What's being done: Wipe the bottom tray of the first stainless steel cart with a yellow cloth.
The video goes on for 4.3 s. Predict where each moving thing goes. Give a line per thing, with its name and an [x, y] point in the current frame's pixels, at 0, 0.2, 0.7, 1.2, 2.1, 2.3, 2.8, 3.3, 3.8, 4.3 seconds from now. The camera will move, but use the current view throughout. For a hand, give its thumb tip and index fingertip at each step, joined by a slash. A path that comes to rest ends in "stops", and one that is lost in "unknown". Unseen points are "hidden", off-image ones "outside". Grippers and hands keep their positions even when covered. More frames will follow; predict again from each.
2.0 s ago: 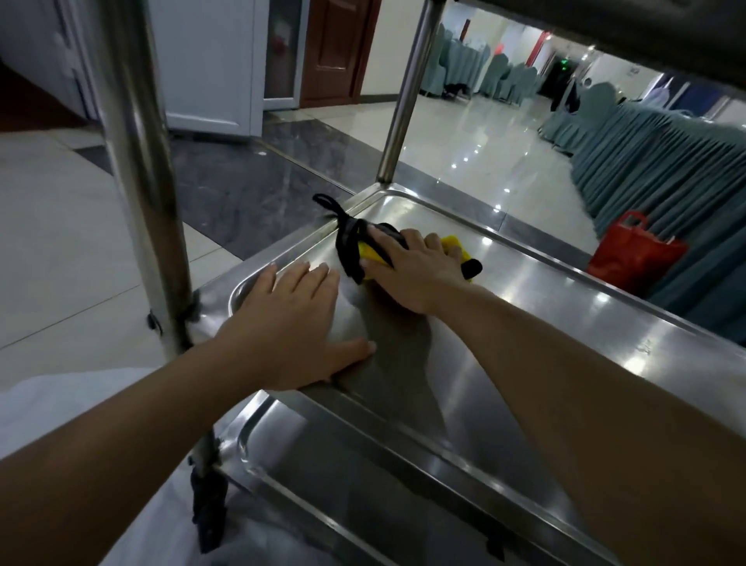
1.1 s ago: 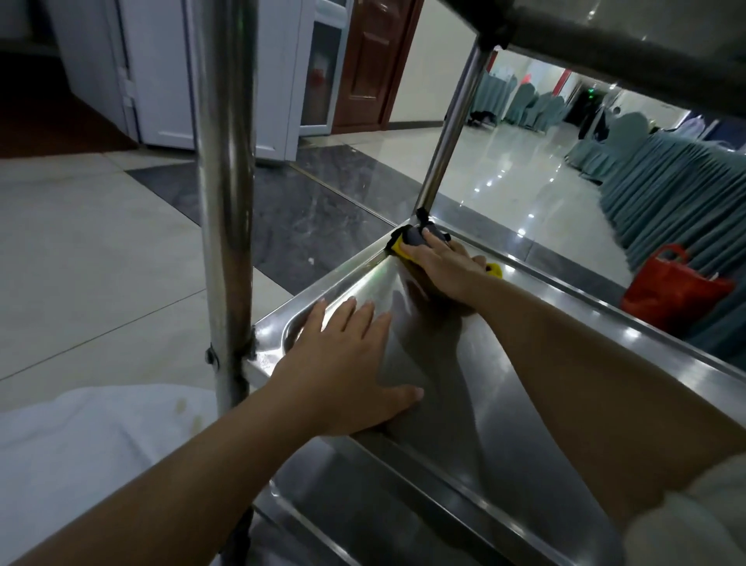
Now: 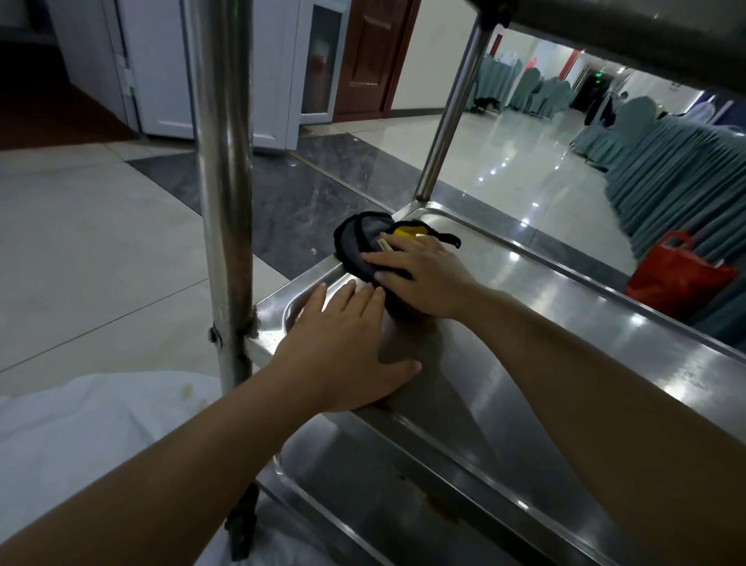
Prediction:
yellow and dark gray cloth: [382, 247] [409, 233] [400, 269] [445, 228] [510, 298] [529, 303] [637, 445] [666, 458] [671, 430] [728, 495]
left hand: [419, 358]/[385, 277] [419, 359]/[382, 281] [418, 361]/[383, 280] [420, 365]/[383, 285] [467, 368]/[422, 305] [466, 362]/[424, 295] [483, 375]/[438, 320] [539, 419]/[487, 337] [515, 397]/[478, 331] outside/[644, 506]
right hand: [378, 269]/[363, 250] [401, 248]/[389, 234] [409, 303]/[387, 278] [431, 239]/[425, 223] [494, 290]/[479, 273] [513, 292]/[495, 303] [657, 437]/[626, 426] [695, 481]/[658, 410] [627, 444]/[643, 391] [723, 523]/[721, 453]

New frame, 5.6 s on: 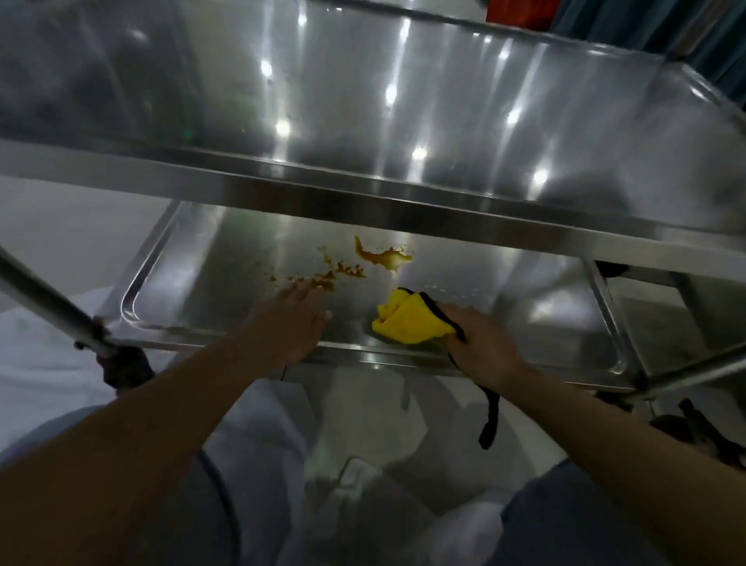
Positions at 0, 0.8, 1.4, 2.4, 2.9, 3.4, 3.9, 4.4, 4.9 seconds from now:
yellow and dark gray cloth: [420, 319] [449, 335] [465, 302] [513, 317] [525, 299] [525, 247] [461, 299] [436, 297] [404, 264]
left hand: [326, 309]/[318, 282] [387, 315]/[374, 283] [389, 321]/[382, 292] [408, 329]/[406, 296] [419, 329]/[401, 284] [424, 329]/[405, 282] [407, 327]/[395, 299] [335, 304]/[300, 269] [336, 305]/[303, 269]
right hand: [443, 330]/[420, 303] [453, 354]/[455, 326] [447, 299]/[457, 289] [493, 332]/[508, 311] [518, 312]/[526, 300] [514, 254]/[522, 243] [461, 308]/[460, 285] [420, 309]/[444, 278] [391, 274]/[397, 245]

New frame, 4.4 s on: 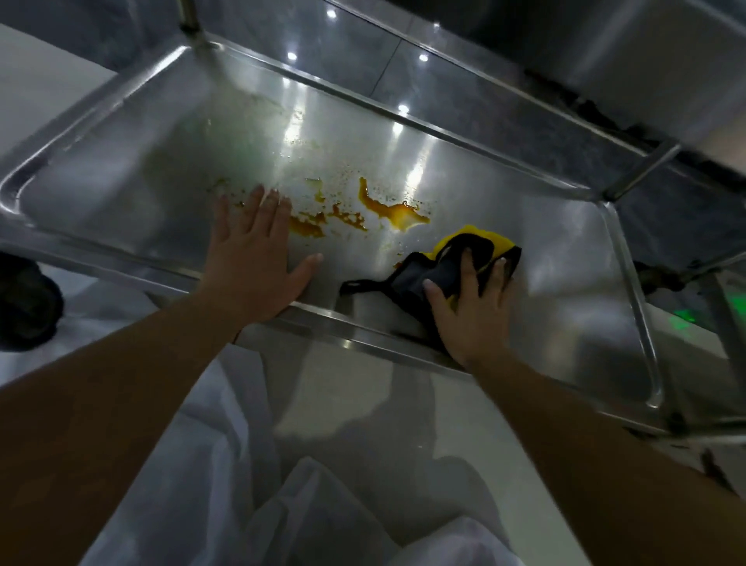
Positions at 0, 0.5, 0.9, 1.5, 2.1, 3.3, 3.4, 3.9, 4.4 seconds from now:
yellow and dark gray cloth: [452, 272] [418, 223] [414, 197] [378, 273] [376, 283] [311, 225] [319, 236] [281, 253] [243, 227]
left hand: [320, 251]/[281, 196] [321, 253]/[285, 196] [328, 252]/[298, 197] [275, 220]/[273, 158] [186, 246]/[177, 189] [182, 238]/[145, 179] [181, 236]/[143, 178] [88, 209]/[54, 161] [79, 228]/[5, 165]
right hand: [429, 282]/[467, 250] [400, 232]/[414, 197] [424, 214]/[400, 183] [363, 260]/[385, 289] [343, 277]/[375, 262] [322, 223]/[297, 195] [324, 234]/[311, 203] [273, 281]/[291, 220] [222, 257]/[235, 203]

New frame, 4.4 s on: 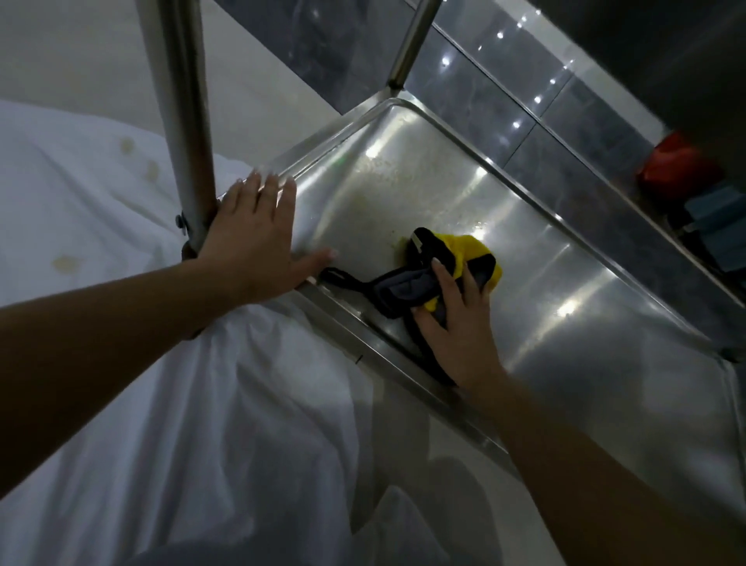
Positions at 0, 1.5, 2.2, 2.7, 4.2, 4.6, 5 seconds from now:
yellow and dark gray cloth: [441, 282] [327, 218] [377, 233] [449, 231] [375, 193] [428, 169] [506, 225]
left hand: [333, 248]/[285, 175] [301, 299]/[256, 210] [314, 232]/[294, 180] [332, 242]/[307, 181] [353, 240]/[310, 188] [353, 235]/[316, 183] [357, 235]/[321, 187]
right hand: [415, 302]/[437, 259] [285, 235]/[299, 200] [353, 222]/[383, 188] [427, 244]/[433, 220] [376, 215]/[360, 180] [424, 182]/[428, 156] [485, 229]/[497, 218]

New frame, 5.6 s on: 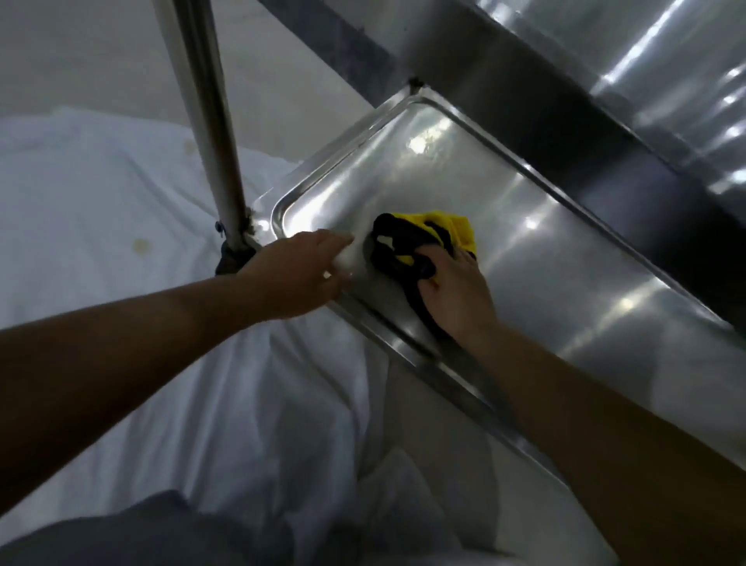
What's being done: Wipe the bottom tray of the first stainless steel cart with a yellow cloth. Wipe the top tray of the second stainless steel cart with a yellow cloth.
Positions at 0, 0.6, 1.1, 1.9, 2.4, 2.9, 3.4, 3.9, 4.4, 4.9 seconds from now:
yellow and dark gray cloth: [422, 247] hidden hidden hidden hidden hidden hidden outside hidden hidden

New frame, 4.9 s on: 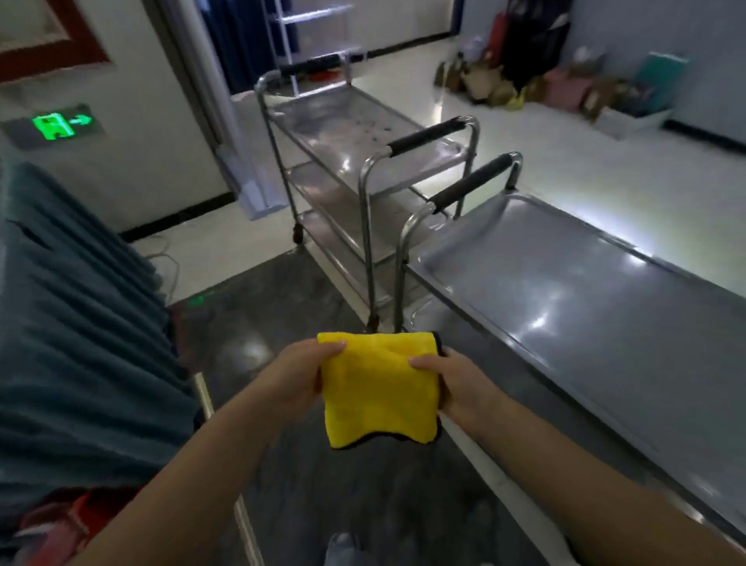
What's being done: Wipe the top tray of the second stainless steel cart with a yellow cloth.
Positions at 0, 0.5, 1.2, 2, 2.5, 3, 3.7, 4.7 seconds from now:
yellow and dark gray cloth: [381, 387] [436, 394] [503, 391] [518, 373] [586, 432] [532, 407] [531, 422] [499, 427]
left hand: [347, 344]/[351, 344] [412, 367]/[415, 354] [497, 362]/[491, 357] [466, 345]/[463, 337] [475, 346]/[469, 343] [502, 371]/[499, 365] [499, 374]/[491, 376] [446, 400]/[441, 376]
right hand: [404, 363]/[408, 348] [473, 398]/[473, 388] [535, 396]/[548, 384] [496, 363]/[518, 351] [565, 415]/[598, 412] [507, 403]/[535, 390] [523, 423]/[536, 417] [480, 418]/[494, 410]

